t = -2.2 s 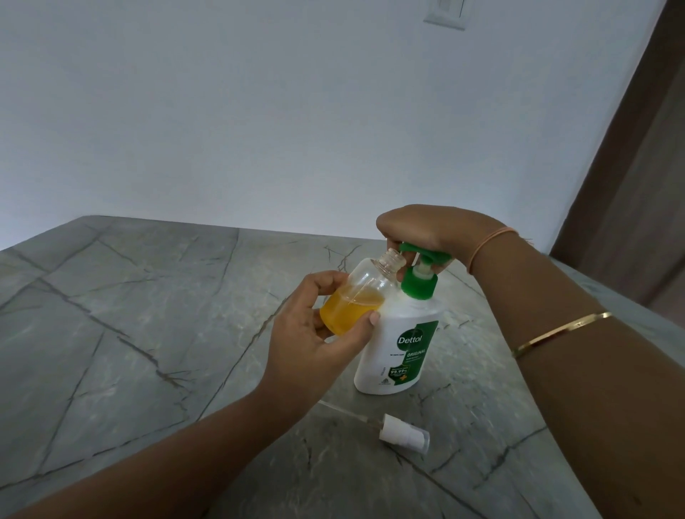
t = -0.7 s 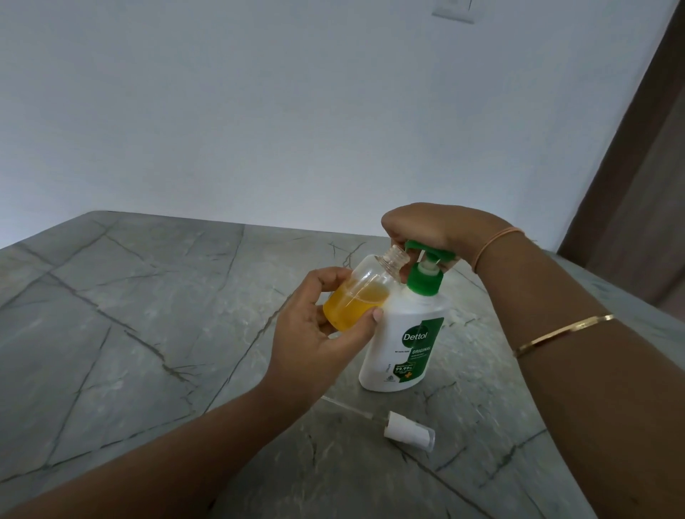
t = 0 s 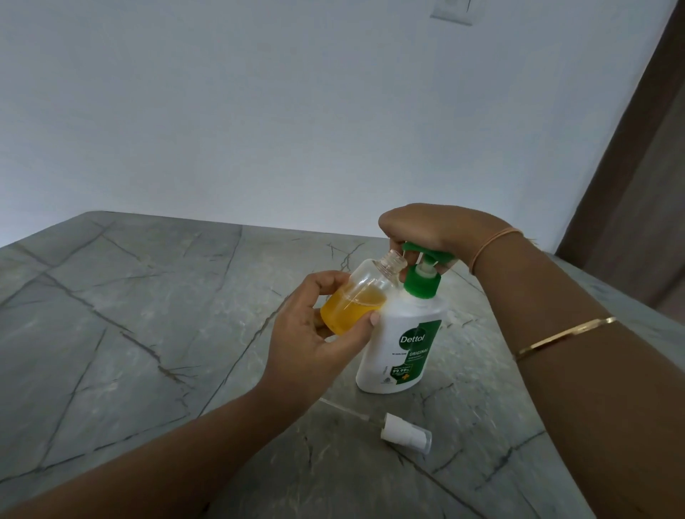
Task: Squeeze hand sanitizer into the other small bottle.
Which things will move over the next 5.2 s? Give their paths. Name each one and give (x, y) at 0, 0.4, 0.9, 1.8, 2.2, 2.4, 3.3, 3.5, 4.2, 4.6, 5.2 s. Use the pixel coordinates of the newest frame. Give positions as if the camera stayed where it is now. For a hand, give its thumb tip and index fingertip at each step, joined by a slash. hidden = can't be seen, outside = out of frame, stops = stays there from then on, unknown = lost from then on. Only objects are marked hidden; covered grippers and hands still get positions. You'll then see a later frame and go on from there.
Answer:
right hand: (389, 237)/(392, 272) (386, 247)/(392, 269) (390, 238)/(393, 268) (386, 241)/(389, 258) (384, 232)/(387, 262) (384, 234)/(389, 259) stops

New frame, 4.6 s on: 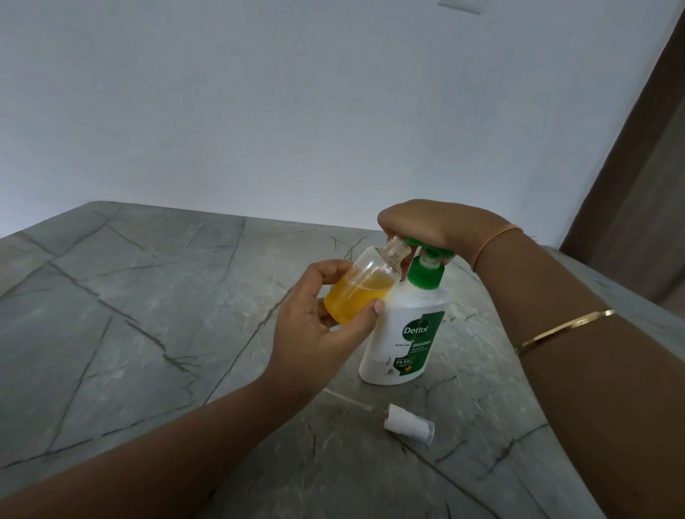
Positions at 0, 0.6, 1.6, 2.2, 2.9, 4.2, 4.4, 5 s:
right hand: (387, 231)/(391, 245) (390, 226)/(394, 248) (388, 234)/(394, 256) (389, 233)/(395, 255) (390, 229)/(395, 247) (389, 227)/(395, 263) (387, 231)/(394, 249) (386, 227)/(395, 246)

